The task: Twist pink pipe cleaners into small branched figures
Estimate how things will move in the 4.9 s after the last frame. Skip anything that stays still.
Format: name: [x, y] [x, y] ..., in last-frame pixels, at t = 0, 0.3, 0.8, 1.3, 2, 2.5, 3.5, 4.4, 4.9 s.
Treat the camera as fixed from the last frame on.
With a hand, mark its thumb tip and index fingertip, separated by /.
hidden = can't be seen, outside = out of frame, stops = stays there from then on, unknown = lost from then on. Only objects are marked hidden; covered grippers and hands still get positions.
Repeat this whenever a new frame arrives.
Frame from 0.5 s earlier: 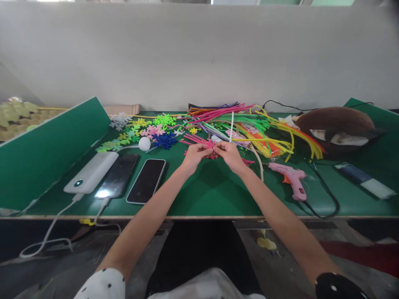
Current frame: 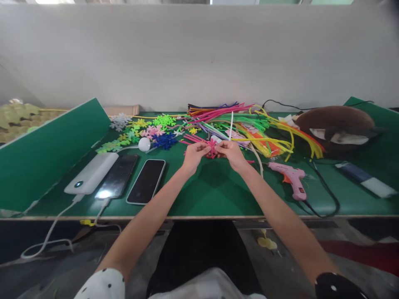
pink branched pipe cleaner figure: [212, 148] [212, 149] [213, 148] [209, 152] [209, 156] [210, 155] [207, 148] stops
left hand: [213, 148]/[210, 149] [215, 151]/[212, 152] [212, 147]/[211, 148] [211, 149]/[208, 154] [212, 157]/[209, 156] [212, 157]/[207, 155] [190, 146]/[193, 144] [192, 148]/[194, 148] [206, 145]/[205, 145]
right hand: [212, 148]/[216, 150] [209, 149]/[215, 153] [209, 149]/[215, 153] [207, 155]/[211, 158] [207, 158]/[210, 161] [209, 159]/[211, 161] [210, 152]/[212, 155] [213, 148]/[214, 150] [208, 149]/[210, 151]

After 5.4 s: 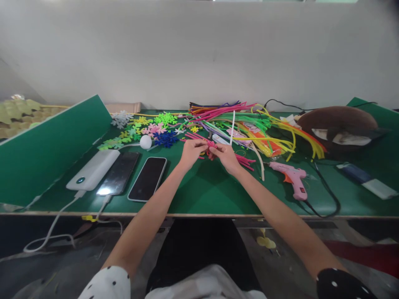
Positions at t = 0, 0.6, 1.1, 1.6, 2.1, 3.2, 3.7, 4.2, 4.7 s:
small pink pipe cleaner sprig: [199, 158] [199, 158] [199, 158] [199, 158] [199, 158] [199, 158] [195, 152] [203, 149] [205, 149]
left hand: [208, 146]/[211, 145] [183, 149]/[190, 146] [189, 157]/[191, 155] [208, 145]/[207, 144] [211, 149]/[212, 148] [192, 151]/[196, 146] [192, 154]/[193, 153] [199, 151]/[203, 145] [200, 155]/[207, 145]

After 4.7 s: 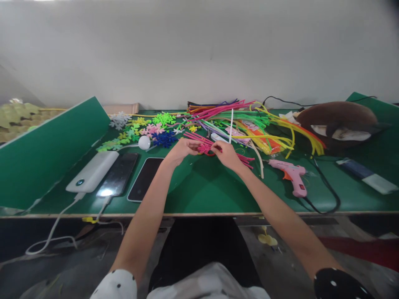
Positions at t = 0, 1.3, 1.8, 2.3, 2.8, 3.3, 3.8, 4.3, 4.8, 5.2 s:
pink branched pipe cleaner figure: [204, 149] [187, 142] [186, 145] [187, 143] hidden hidden hidden [182, 147] stops
small pink pipe cleaner sprig: [201, 149] [186, 142] [185, 145] hidden hidden hidden hidden hidden hidden hidden
long pink pipe cleaner: hidden hidden hidden hidden [208, 141] [208, 130] [214, 119] [210, 112] [210, 114] [207, 116]
left hand: [199, 154]/[205, 144] [188, 143]/[189, 141] [181, 146]/[184, 141] [184, 145]/[188, 141] [194, 144]/[199, 137] [189, 137]/[191, 141] [196, 140]/[197, 148] [205, 146]/[211, 143] [209, 149]/[208, 155] [210, 151]/[210, 157]

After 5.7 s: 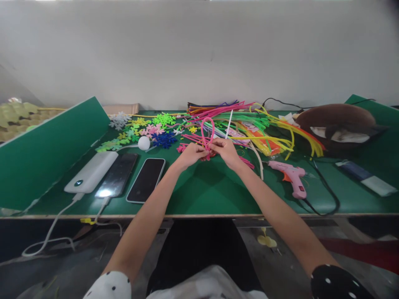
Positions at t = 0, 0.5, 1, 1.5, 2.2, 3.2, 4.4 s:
long pink pipe cleaner: [208, 119] [210, 119] [221, 137] [217, 148] [216, 149] [218, 154] [210, 144]
left hand: [210, 153]/[210, 159] [211, 154]/[207, 160] [210, 158]/[208, 163] [210, 161]/[208, 165] [208, 162]/[205, 165] [208, 167]/[205, 171] [206, 144]/[209, 143]
right hand: [207, 145]/[209, 147] [208, 147]/[209, 149] [210, 153]/[211, 151] [220, 143]/[223, 141] [229, 138]/[233, 138] [234, 140]/[238, 141] [213, 145]/[210, 148]

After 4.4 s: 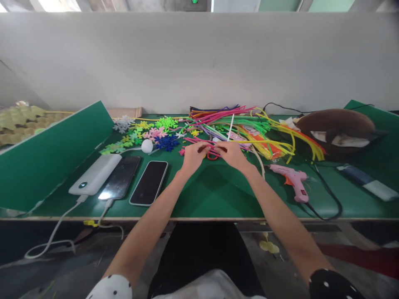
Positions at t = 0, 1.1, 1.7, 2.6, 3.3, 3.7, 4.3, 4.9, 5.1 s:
long pink pipe cleaner: [213, 148] [225, 159] [226, 161] [226, 163] [229, 164] [230, 164] [228, 166] [223, 159] [214, 156]
left hand: [209, 147]/[211, 147] [213, 152]/[218, 155] [215, 152]/[217, 155] [215, 151]/[214, 153] [215, 154]/[216, 154] [215, 153]/[217, 155] [216, 152]/[215, 154] [214, 155]/[214, 158] [212, 154]/[213, 158]
right hand: [215, 148]/[212, 152] [217, 155]/[219, 157] [215, 157]/[217, 158] [214, 154]/[214, 155] [217, 154]/[220, 156] [216, 156]/[218, 157] [215, 155]/[217, 156] stops

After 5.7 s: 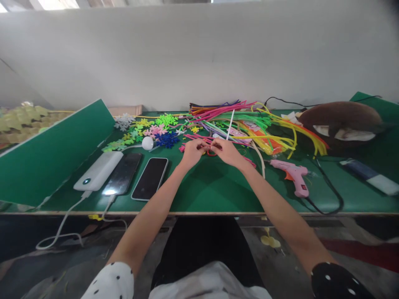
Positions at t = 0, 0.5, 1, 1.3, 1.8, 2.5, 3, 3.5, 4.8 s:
long pink pipe cleaner: [209, 147] [221, 161] [220, 162] [216, 162] [209, 149] [209, 146] [227, 154] [216, 149] [219, 150]
left hand: [210, 146]/[208, 148] [211, 147]/[212, 151] [207, 147]/[213, 152] [207, 147]/[212, 153] [203, 151]/[206, 154] [210, 147]/[208, 145] [216, 152]/[218, 153] [213, 155]/[214, 157] [175, 138]/[164, 128]
right hand: [212, 147]/[211, 150] [213, 153]/[215, 152] [214, 154]/[214, 152] [212, 155]/[213, 152] [213, 153]/[213, 152] [211, 147]/[212, 149] [221, 154]/[222, 152] [221, 155]/[220, 155] [213, 149]/[214, 150]

